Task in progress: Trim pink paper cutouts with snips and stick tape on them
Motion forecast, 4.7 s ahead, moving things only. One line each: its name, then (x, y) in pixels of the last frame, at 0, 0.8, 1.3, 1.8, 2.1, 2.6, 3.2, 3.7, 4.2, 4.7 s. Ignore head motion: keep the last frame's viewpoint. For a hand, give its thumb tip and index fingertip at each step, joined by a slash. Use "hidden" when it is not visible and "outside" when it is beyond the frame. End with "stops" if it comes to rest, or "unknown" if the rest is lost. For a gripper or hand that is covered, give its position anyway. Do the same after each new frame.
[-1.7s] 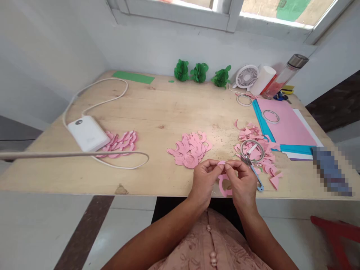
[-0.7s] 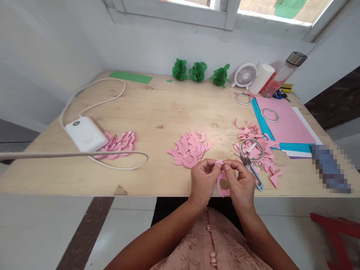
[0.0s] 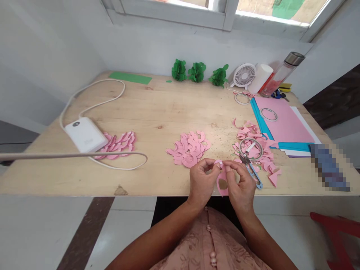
right hand: (229, 168)/(223, 165) (226, 167)/(225, 170) (227, 166)/(225, 170) (242, 164)/(239, 165) (250, 159)/(248, 158) (246, 159)/(246, 157) stops

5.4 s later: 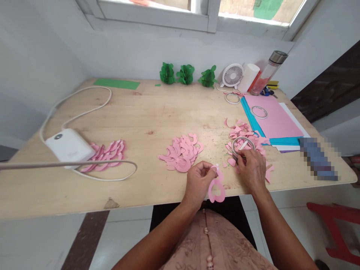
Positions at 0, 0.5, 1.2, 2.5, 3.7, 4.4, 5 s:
right hand: (240, 156)/(238, 155) (240, 154)/(240, 157) (242, 153)/(242, 156) (241, 157)/(239, 157) (239, 155)/(240, 158) (241, 157)/(242, 160) (246, 153)/(247, 156)

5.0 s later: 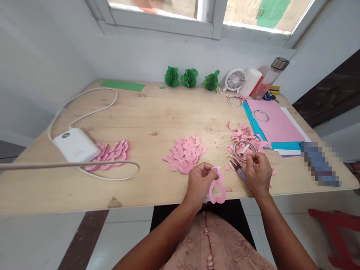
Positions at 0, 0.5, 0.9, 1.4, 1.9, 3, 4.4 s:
pink looped paper cutout: (218, 184) (218, 180) (219, 174) (221, 170) (218, 167) stops
left hand: (218, 170)/(216, 173) (219, 164)/(217, 168) (220, 161)/(218, 164) (228, 175)/(224, 170) (221, 169)/(221, 170) stops
right hand: (249, 156)/(249, 159) (230, 176)/(231, 181) (223, 177)/(223, 182) (226, 169)/(226, 171) (227, 168)/(228, 171) (225, 167)/(226, 170) (225, 168)/(225, 170)

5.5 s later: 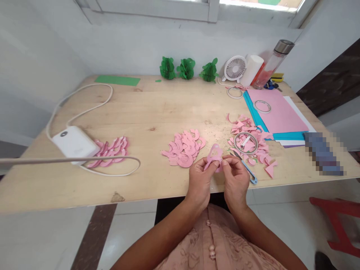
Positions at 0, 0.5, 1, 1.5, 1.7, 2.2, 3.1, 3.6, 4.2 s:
left hand: (221, 161)/(219, 161) (219, 161)/(218, 159) (220, 162)/(219, 160) (220, 164)/(218, 159) (220, 165)/(218, 159) (218, 165)/(216, 158) (217, 165)/(213, 157) stops

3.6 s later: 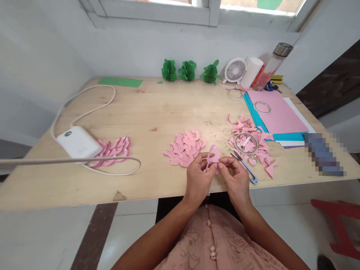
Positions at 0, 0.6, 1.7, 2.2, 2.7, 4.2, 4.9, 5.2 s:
pink looped paper cutout: (213, 157) (213, 158) (216, 158) (214, 163) (212, 164) (128, 150) (133, 147) (126, 145)
left hand: (218, 164)/(215, 155) (218, 164)/(214, 155) (217, 158)/(216, 162) (214, 150)/(213, 156) (211, 149)/(211, 156) (126, 157)/(130, 153) (131, 155)/(133, 156) (125, 154)/(128, 155)
right hand: (220, 164)/(219, 163) (220, 165)/(219, 164) (218, 162)/(218, 165) (216, 166)/(216, 170) (215, 167)/(215, 173) (204, 168)/(203, 165) (206, 170)/(207, 168) (206, 172)/(207, 169)

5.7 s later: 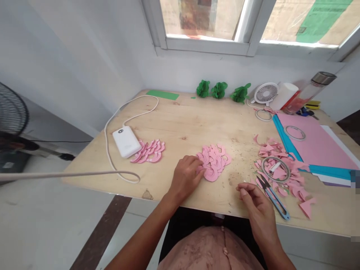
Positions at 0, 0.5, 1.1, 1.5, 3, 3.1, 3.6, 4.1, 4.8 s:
blue-handled thread snips: (273, 196) (273, 196) (273, 196) (272, 193) (302, 202) (306, 201) (303, 188) (302, 194) (304, 192)
thin roll of white tape: (276, 170) (276, 170) (276, 170) (276, 170) (276, 170) (277, 170) (269, 154) (269, 165) (273, 172)
left hand: (203, 169)/(204, 168) (215, 175)/(218, 172) (217, 175)/(221, 172) (218, 173)/(221, 171) (267, 162)/(264, 160) (265, 162)/(264, 160) (256, 149)/(258, 150) (276, 161)/(271, 164) (275, 166)/(269, 166)
right hand: (242, 189)/(239, 187) (274, 187)/(271, 183) (289, 187)/(289, 185) (273, 192)/(273, 189) (297, 190)/(291, 184) (302, 190)/(296, 185) (299, 188)/(297, 181) (296, 184)/(291, 175) (301, 185)/(297, 176)

